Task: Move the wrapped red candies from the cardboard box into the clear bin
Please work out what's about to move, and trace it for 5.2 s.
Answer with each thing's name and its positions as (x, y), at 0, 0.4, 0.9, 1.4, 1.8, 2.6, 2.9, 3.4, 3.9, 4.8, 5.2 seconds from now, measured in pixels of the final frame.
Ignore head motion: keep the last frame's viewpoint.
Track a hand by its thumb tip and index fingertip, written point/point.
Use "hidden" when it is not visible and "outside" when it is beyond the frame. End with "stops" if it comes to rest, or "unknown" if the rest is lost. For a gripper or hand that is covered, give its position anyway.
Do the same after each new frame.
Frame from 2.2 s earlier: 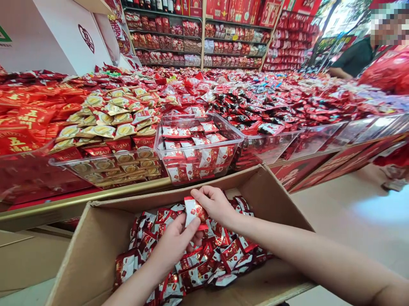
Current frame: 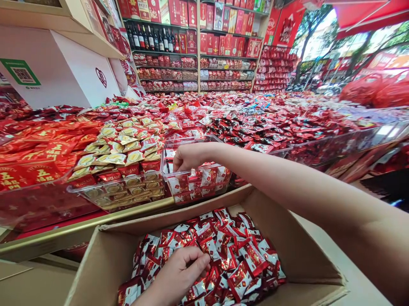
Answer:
red and white wrapped candy: hidden hidden hidden hidden hidden (205, 234) (198, 234) (205, 240) (192, 153) hidden hidden
left hand: (210, 255)/(207, 278) (211, 258)/(203, 280) (207, 262)/(206, 276) (171, 249)/(169, 249) (184, 244)/(181, 241) (199, 227)/(198, 234) (212, 239)/(208, 232) (214, 254)/(214, 244) (209, 255)/(210, 245) (208, 257)/(210, 251) (187, 171)/(191, 164)
right hand: (181, 175)/(177, 176) (207, 168)/(202, 165) (209, 176)/(207, 171) (208, 206)/(205, 207) (222, 259)/(219, 255) (201, 212)/(208, 229) (203, 209)/(208, 228) (199, 223)/(204, 228) (202, 142)/(197, 144) (194, 166)/(198, 169) (205, 164)/(201, 166)

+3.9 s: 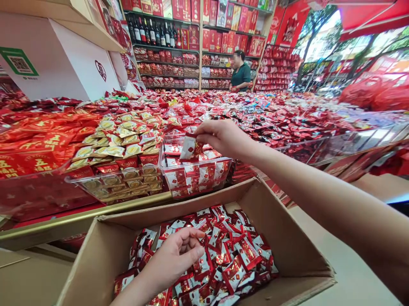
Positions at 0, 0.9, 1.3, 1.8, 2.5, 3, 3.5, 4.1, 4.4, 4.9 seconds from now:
left hand: (204, 247)/(205, 238) (203, 249)/(205, 243) (184, 164)/(189, 158) (190, 166)/(191, 168) (201, 167)/(194, 169) (208, 165)/(204, 167) (204, 164)/(201, 167) (206, 166)/(200, 168) (207, 165)/(201, 168) (194, 166)/(191, 168)
right hand: (201, 137)/(195, 138) (192, 160)/(196, 164) (203, 159)/(199, 161) (211, 166)/(203, 163) (214, 166)/(206, 162) (220, 161)/(212, 156) (220, 162)/(213, 157) (221, 162)/(214, 157) (219, 165)/(213, 158) (211, 165)/(204, 163)

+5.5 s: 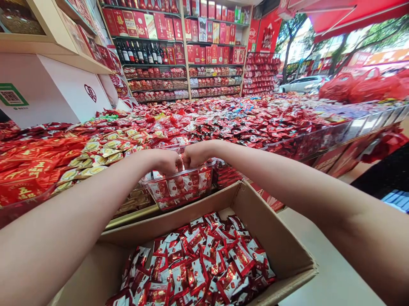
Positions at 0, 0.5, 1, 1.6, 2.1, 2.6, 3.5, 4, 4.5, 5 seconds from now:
red and white wrapped candy: hidden hidden hidden hidden hidden (176, 242) (170, 241) (168, 230) (184, 143) (194, 130)
left hand: (181, 180)/(179, 176) (185, 180)/(178, 180) (182, 181)/(178, 179) (157, 219)/(158, 226) (176, 268)/(176, 269) (182, 252)/(185, 252) (166, 236)/(169, 229) (171, 237)/(170, 224) (181, 144)/(177, 128) (206, 129)/(205, 117)
right hand: (194, 170)/(189, 173) (207, 171)/(202, 170) (204, 169)/(199, 168) (210, 232)/(206, 237) (198, 287)/(191, 265) (178, 223)/(183, 237) unknown

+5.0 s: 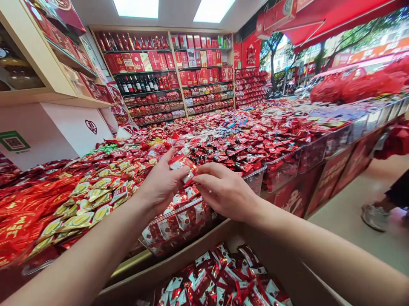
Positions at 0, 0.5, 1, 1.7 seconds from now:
red and white wrapped candy: (183, 167) (195, 189) hidden hidden
left hand: (196, 165)/(194, 152) (198, 183)/(196, 179) (201, 192)/(196, 190) (197, 188)/(191, 187)
right hand: (202, 184)/(194, 183) (236, 201)/(229, 200) (239, 212)/(232, 213) (238, 229)/(233, 230)

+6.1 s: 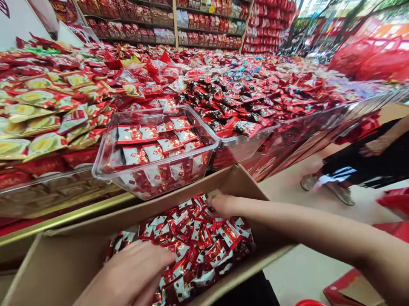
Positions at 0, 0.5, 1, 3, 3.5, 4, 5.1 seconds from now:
red and white wrapped candy: hidden (186, 222) (171, 237) (164, 137) hidden hidden hidden
left hand: (164, 275)/(182, 262) (174, 249)/(172, 223) (169, 248)/(174, 231) unknown
right hand: (216, 216)/(212, 211) (189, 220)/(196, 218) (182, 213)/(183, 225) (179, 131)/(172, 134) (171, 141)/(173, 148) (170, 141)/(172, 145) (187, 260)/(188, 244)

